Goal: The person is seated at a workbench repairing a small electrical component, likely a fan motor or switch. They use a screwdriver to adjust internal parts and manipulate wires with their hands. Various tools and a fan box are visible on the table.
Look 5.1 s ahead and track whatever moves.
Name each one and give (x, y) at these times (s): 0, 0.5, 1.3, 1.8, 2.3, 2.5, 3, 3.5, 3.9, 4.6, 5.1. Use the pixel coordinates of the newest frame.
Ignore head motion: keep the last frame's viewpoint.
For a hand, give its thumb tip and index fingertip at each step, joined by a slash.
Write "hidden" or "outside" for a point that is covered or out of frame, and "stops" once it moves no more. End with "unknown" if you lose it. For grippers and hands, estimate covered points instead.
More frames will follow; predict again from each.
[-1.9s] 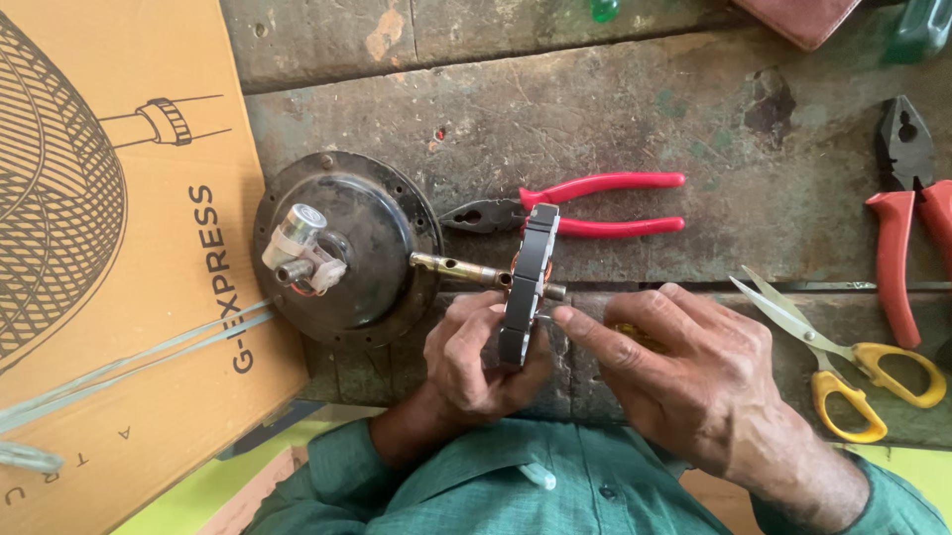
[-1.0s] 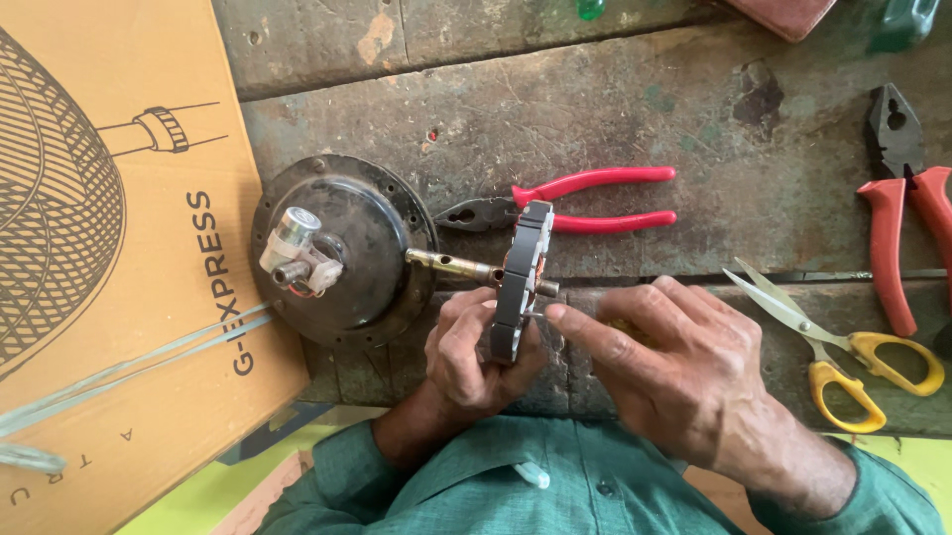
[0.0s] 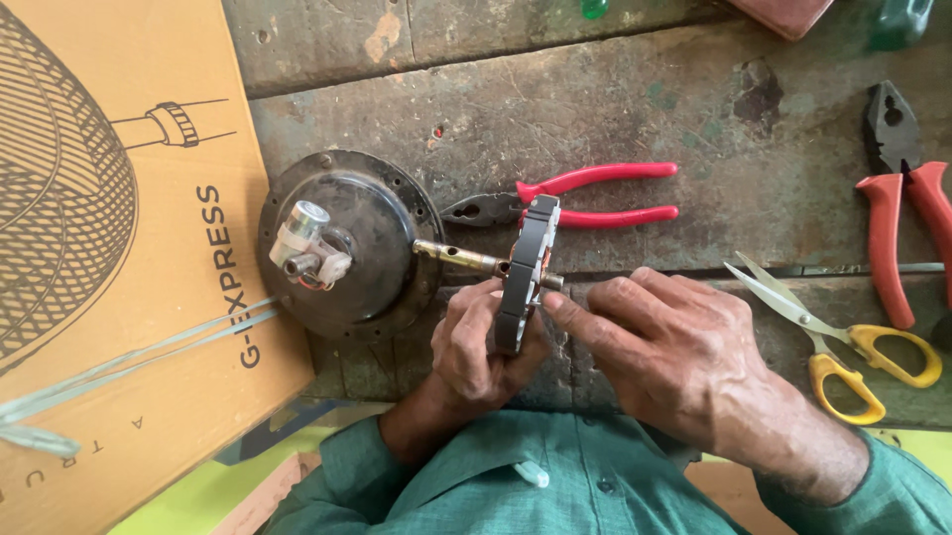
fan motor stator with metal shaft: (525, 273) (522, 272) (521, 275) (522, 275) (520, 275) (520, 275) (519, 276) (523, 285) (525, 317) (535, 260) (551, 253)
yellow tester screwdriver: (608, 316) (598, 316) (599, 317) (599, 317) (584, 315) (584, 314) (650, 253) (717, 190) (772, 139) (785, 122) (877, 138)
left hand: (536, 308)/(497, 298) (538, 308)/(492, 291) (538, 314)/(490, 297) (539, 313)/(494, 296) (536, 309)/(493, 293) (536, 307)/(492, 291) (546, 313)/(489, 290) (553, 337)/(493, 292) (546, 389)/(466, 291) (542, 365)/(478, 228) (534, 358)/(483, 231)
right hand: (601, 345)/(548, 303) (604, 349)/(545, 304) (601, 349)/(550, 311) (594, 352)/(543, 307) (599, 362)/(537, 302) (596, 359)/(537, 303) (604, 347)/(559, 309) (660, 320)/(650, 296) (791, 187)/(791, 151) (770, 159)/(788, 117) (559, 325)/(568, 302)

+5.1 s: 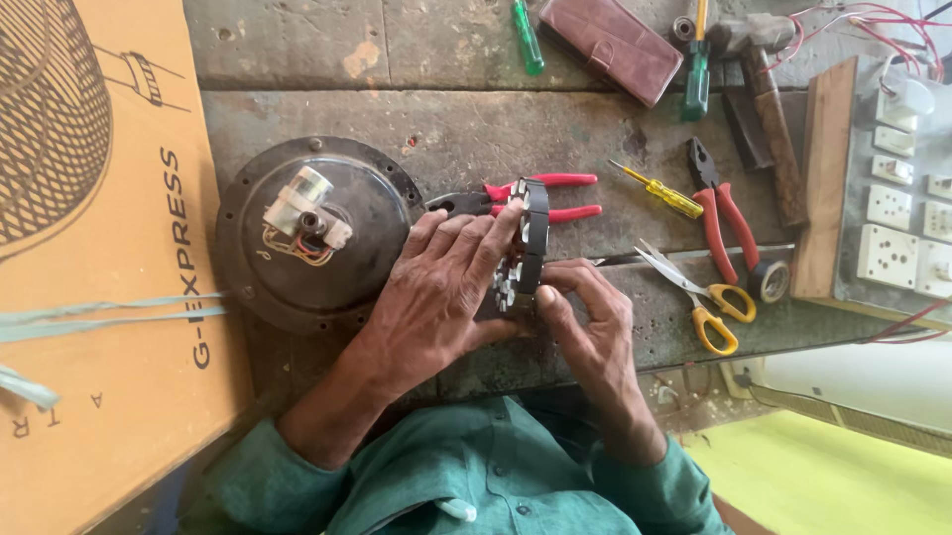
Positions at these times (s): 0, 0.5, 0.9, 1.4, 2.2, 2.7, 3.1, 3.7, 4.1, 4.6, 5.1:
thin copper winding wire: hidden (564, 266) (563, 255) (553, 241) hidden hidden hidden hidden hidden (601, 356) (574, 311)
left hand: (517, 334)/(511, 200) (525, 342)/(503, 210) (523, 319)/(488, 226) (509, 331)/(493, 223) (527, 370)/(501, 296) outside outside (572, 404)/(625, 361) (569, 382)/(583, 332) (604, 412)/(606, 390) (515, 291)/(520, 280)
right hand: (544, 293)/(541, 281) (585, 271)/(574, 270) (587, 258)/(579, 254) (575, 262)/(562, 259) (603, 305)/(590, 299) (601, 339)/(590, 332) (599, 331)/(588, 325) (614, 360)/(602, 352) (624, 393)/(626, 389) (617, 331)/(611, 325) (618, 296)/(619, 292)

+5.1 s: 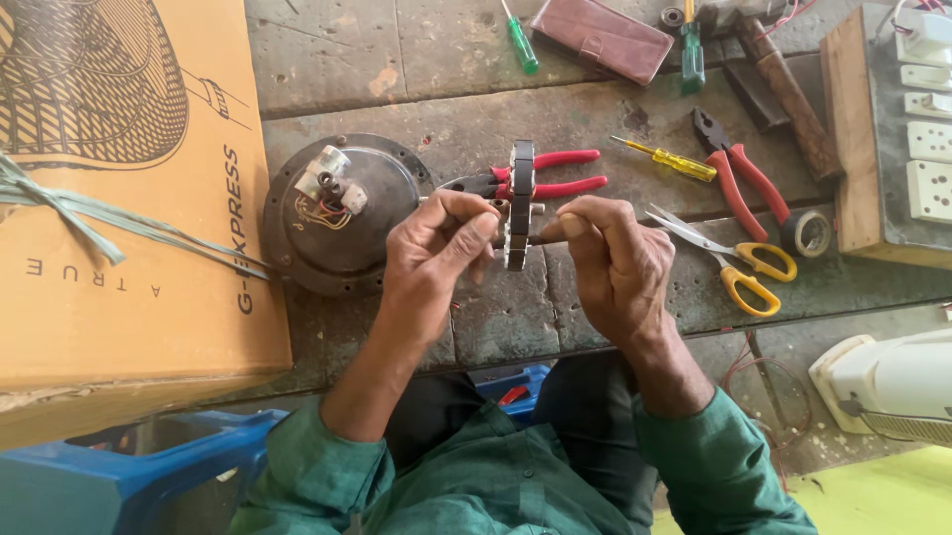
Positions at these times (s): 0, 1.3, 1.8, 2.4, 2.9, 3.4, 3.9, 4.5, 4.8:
thin copper winding wire: (538, 235) hidden hidden (557, 219) (545, 204) hidden hidden (562, 198) (551, 197)
left hand: (486, 222)/(492, 218) (503, 207)/(505, 203) (608, 329)/(623, 304) (505, 235)/(512, 226) (494, 206)/(498, 204) (502, 203)/(503, 203) (486, 210)/(492, 200) (504, 221)/(497, 210) (495, 204)/(493, 195)
right hand: (571, 214)/(570, 210) (660, 258)/(663, 256) (645, 369)/(634, 353) (563, 233)/(567, 220) (557, 211)/(560, 198) (608, 224)/(605, 215) (653, 345)/(647, 328) (565, 216)/(573, 204) (567, 199)/(570, 190)

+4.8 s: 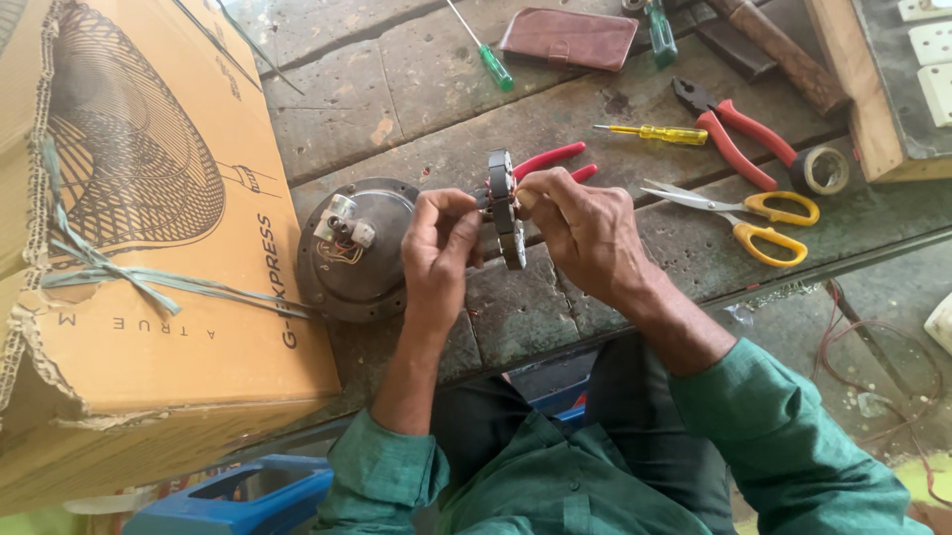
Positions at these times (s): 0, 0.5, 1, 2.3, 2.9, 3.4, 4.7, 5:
left hand: (475, 215)/(471, 208) (480, 212)/(478, 204) (475, 226)/(477, 214) (483, 212)/(486, 207) (579, 304)/(580, 273) (471, 215)/(472, 214) (574, 292)/(573, 280) (468, 222)/(464, 214)
right hand: (527, 196)/(528, 188) (586, 203)/(583, 199) (649, 323)/(640, 309) (591, 202)/(589, 203) (636, 283)/(633, 278) (525, 201)/(523, 191) (557, 234)/(551, 222) (521, 209)/(522, 197)

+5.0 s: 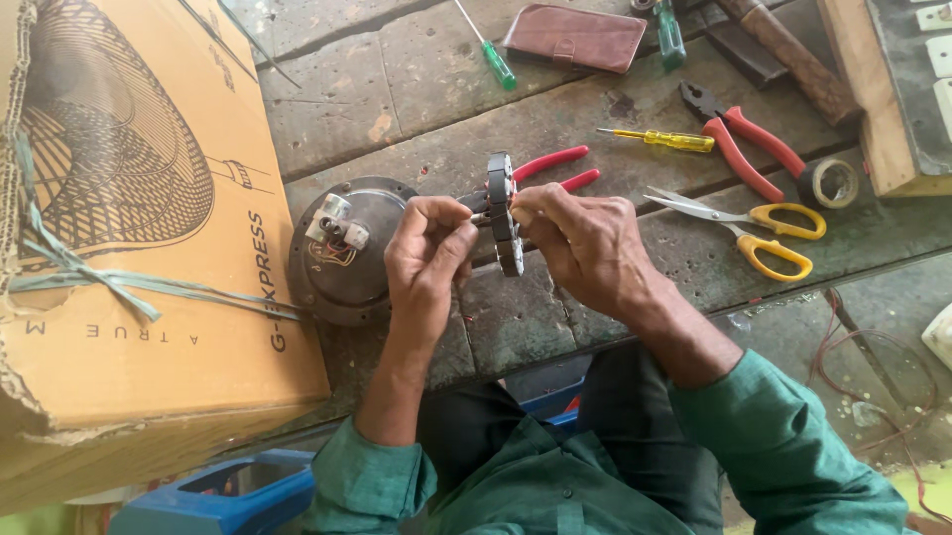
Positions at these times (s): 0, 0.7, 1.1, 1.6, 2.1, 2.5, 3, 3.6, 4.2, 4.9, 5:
left hand: (467, 226)/(463, 217) (473, 213)/(472, 199) (483, 243)/(469, 214) (480, 241)/(483, 236) (471, 215)/(475, 218) (479, 209)/(480, 212) (476, 221)/(468, 220) (473, 227)/(477, 224) (479, 214)/(482, 209) (588, 318)/(590, 290) (568, 299)/(567, 286)
right hand: (522, 214)/(523, 201) (601, 222)/(601, 219) (656, 335)/(646, 324) (532, 221)/(528, 204) (524, 209)/(523, 199) (574, 206)/(571, 203) (662, 336)/(654, 317) (531, 214)/(527, 200) (590, 215)/(584, 210) (618, 265)/(614, 258) (562, 236)/(555, 229)

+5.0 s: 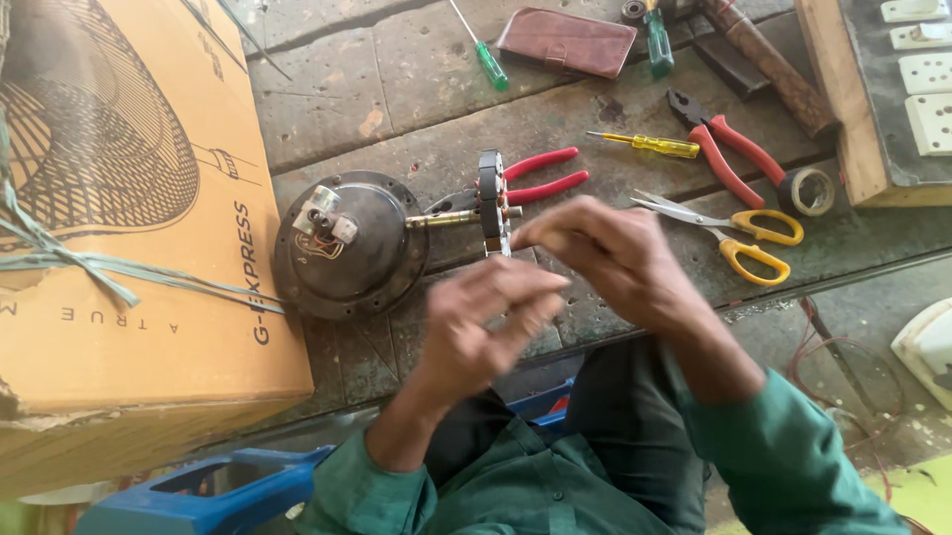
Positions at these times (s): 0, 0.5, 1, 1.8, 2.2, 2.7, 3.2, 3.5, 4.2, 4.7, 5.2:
left hand: (555, 297)/(554, 284) (460, 216)/(463, 218) (467, 219)/(470, 213) (465, 224)/(469, 222) (475, 217)/(472, 214) (454, 215)/(454, 204) (519, 277)/(519, 266) (463, 219)/(463, 218) (468, 216)/(471, 210) (571, 326)/(571, 312) (456, 225)/(451, 220)
right hand: (550, 237)/(543, 230) (515, 207)/(515, 197) (620, 269)/(622, 260) (525, 209)/(525, 197) (540, 207)/(535, 201) (653, 316)/(647, 303) (535, 225)/(528, 220) (514, 218)/(515, 208) (629, 293)/(626, 282) (573, 232)/(569, 223) (517, 213)/(518, 206)

